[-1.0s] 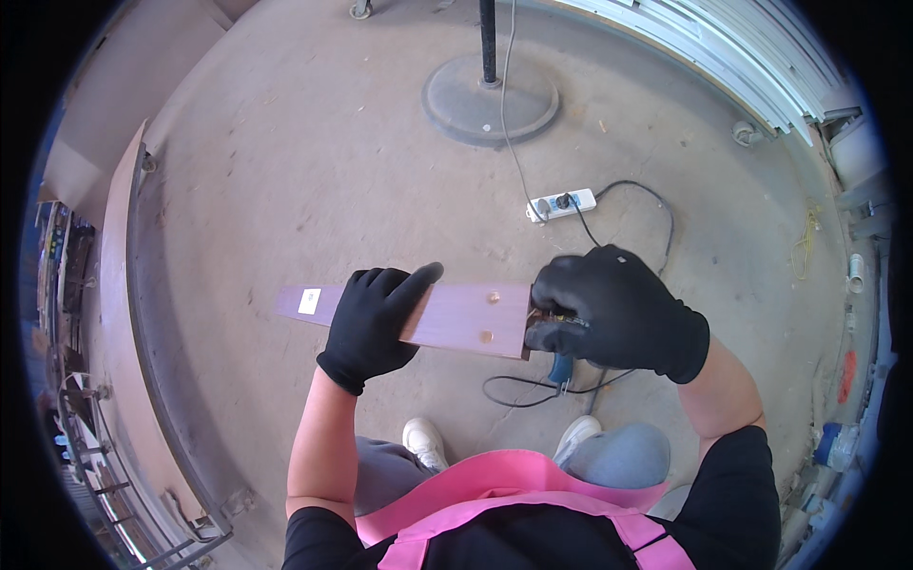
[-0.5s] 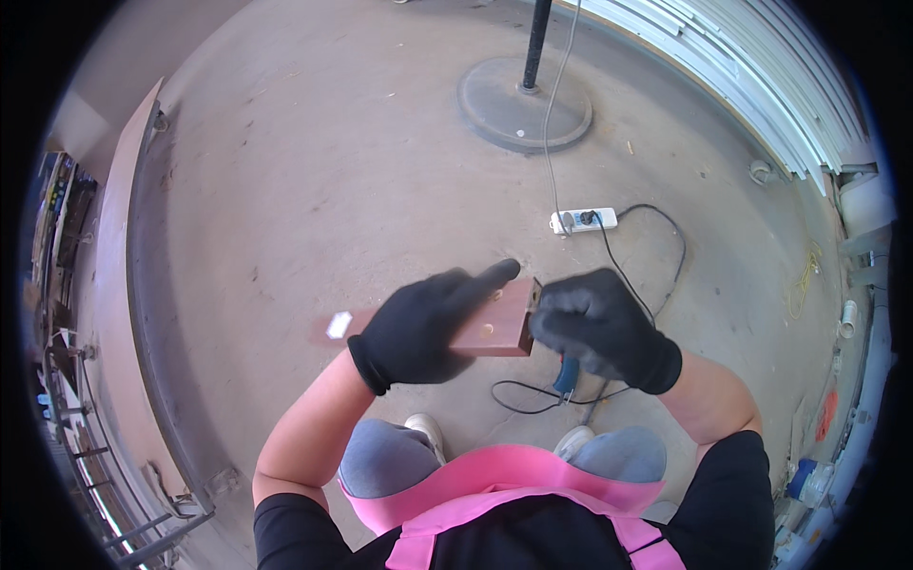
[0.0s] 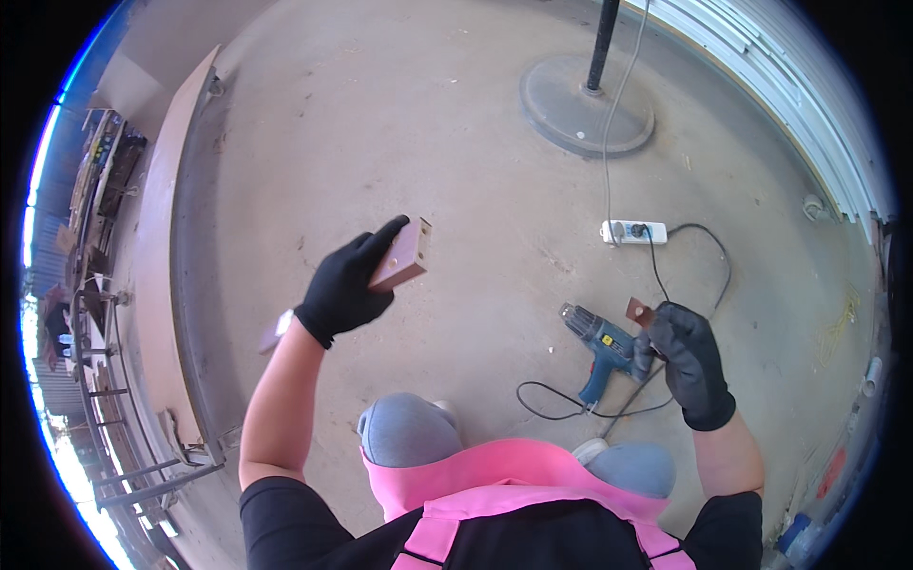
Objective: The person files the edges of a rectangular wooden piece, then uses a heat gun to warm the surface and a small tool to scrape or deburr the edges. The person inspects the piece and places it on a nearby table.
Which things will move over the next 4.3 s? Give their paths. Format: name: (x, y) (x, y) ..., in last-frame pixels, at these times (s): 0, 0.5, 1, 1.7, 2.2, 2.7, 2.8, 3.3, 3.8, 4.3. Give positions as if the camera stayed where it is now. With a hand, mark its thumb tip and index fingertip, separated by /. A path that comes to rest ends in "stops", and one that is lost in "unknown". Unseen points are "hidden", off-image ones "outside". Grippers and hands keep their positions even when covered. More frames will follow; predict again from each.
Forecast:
long brown wooden board with white label and drilled holes: (359, 279) (390, 290) hidden hidden hidden hidden hidden hidden hidden hidden
small brown edge-banding strip: (641, 312) (645, 344) hidden hidden hidden hidden hidden hidden hidden hidden
left hand: (375, 283)/(396, 222) (403, 319)/(409, 235) unknown
right hand: (649, 327)/(642, 349) (644, 326)/(629, 291) unknown

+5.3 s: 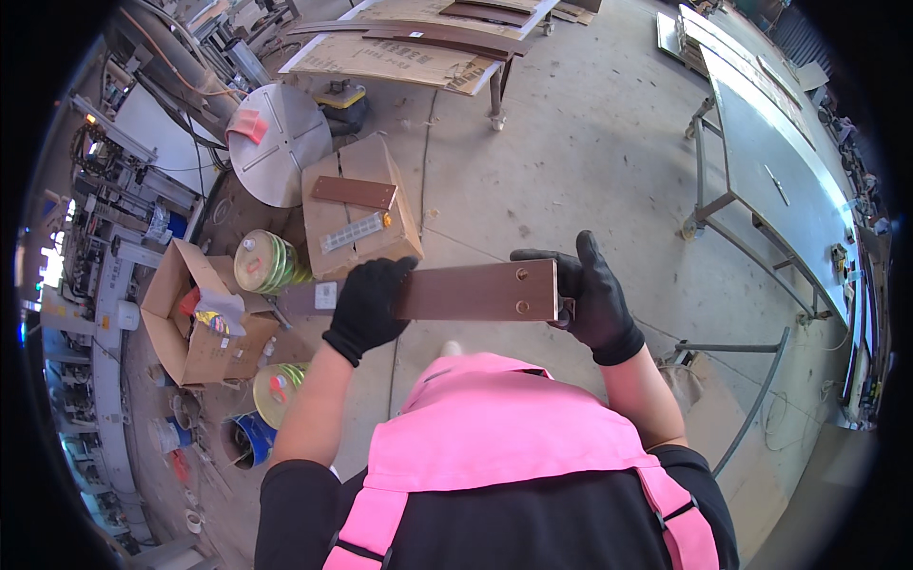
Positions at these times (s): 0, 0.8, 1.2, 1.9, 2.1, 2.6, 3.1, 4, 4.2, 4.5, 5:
long brown wooden board with white label and drilled holes: (417, 294) (440, 288) (444, 311) (434, 261) (431, 246) (427, 249) (367, 207) (358, 194) stops
small brown edge-banding strip: (566, 309) (583, 329) (563, 382) (549, 364) hidden hidden hidden hidden hidden hidden (591, 248)
left hand: (408, 304)/(412, 261) (403, 309)/(425, 254) (435, 301)/(427, 249) (424, 240)/(429, 204) (423, 239)/(434, 213) (415, 268)/(420, 267) (381, 211)/(383, 213) (380, 235)/(381, 246) (397, 256)/(398, 262) (423, 280)/(423, 287) (471, 303)/(471, 304)
right hand: (584, 231)/(517, 258) (602, 259)/(543, 266) (572, 340)/(490, 259) (558, 312)/(479, 249) (560, 265)/(517, 219) (521, 251)/(506, 246) (474, 226)/(480, 232) (497, 261)/(499, 271) (499, 265)/(501, 275) (518, 281)/(518, 291) (595, 248)/(587, 242)

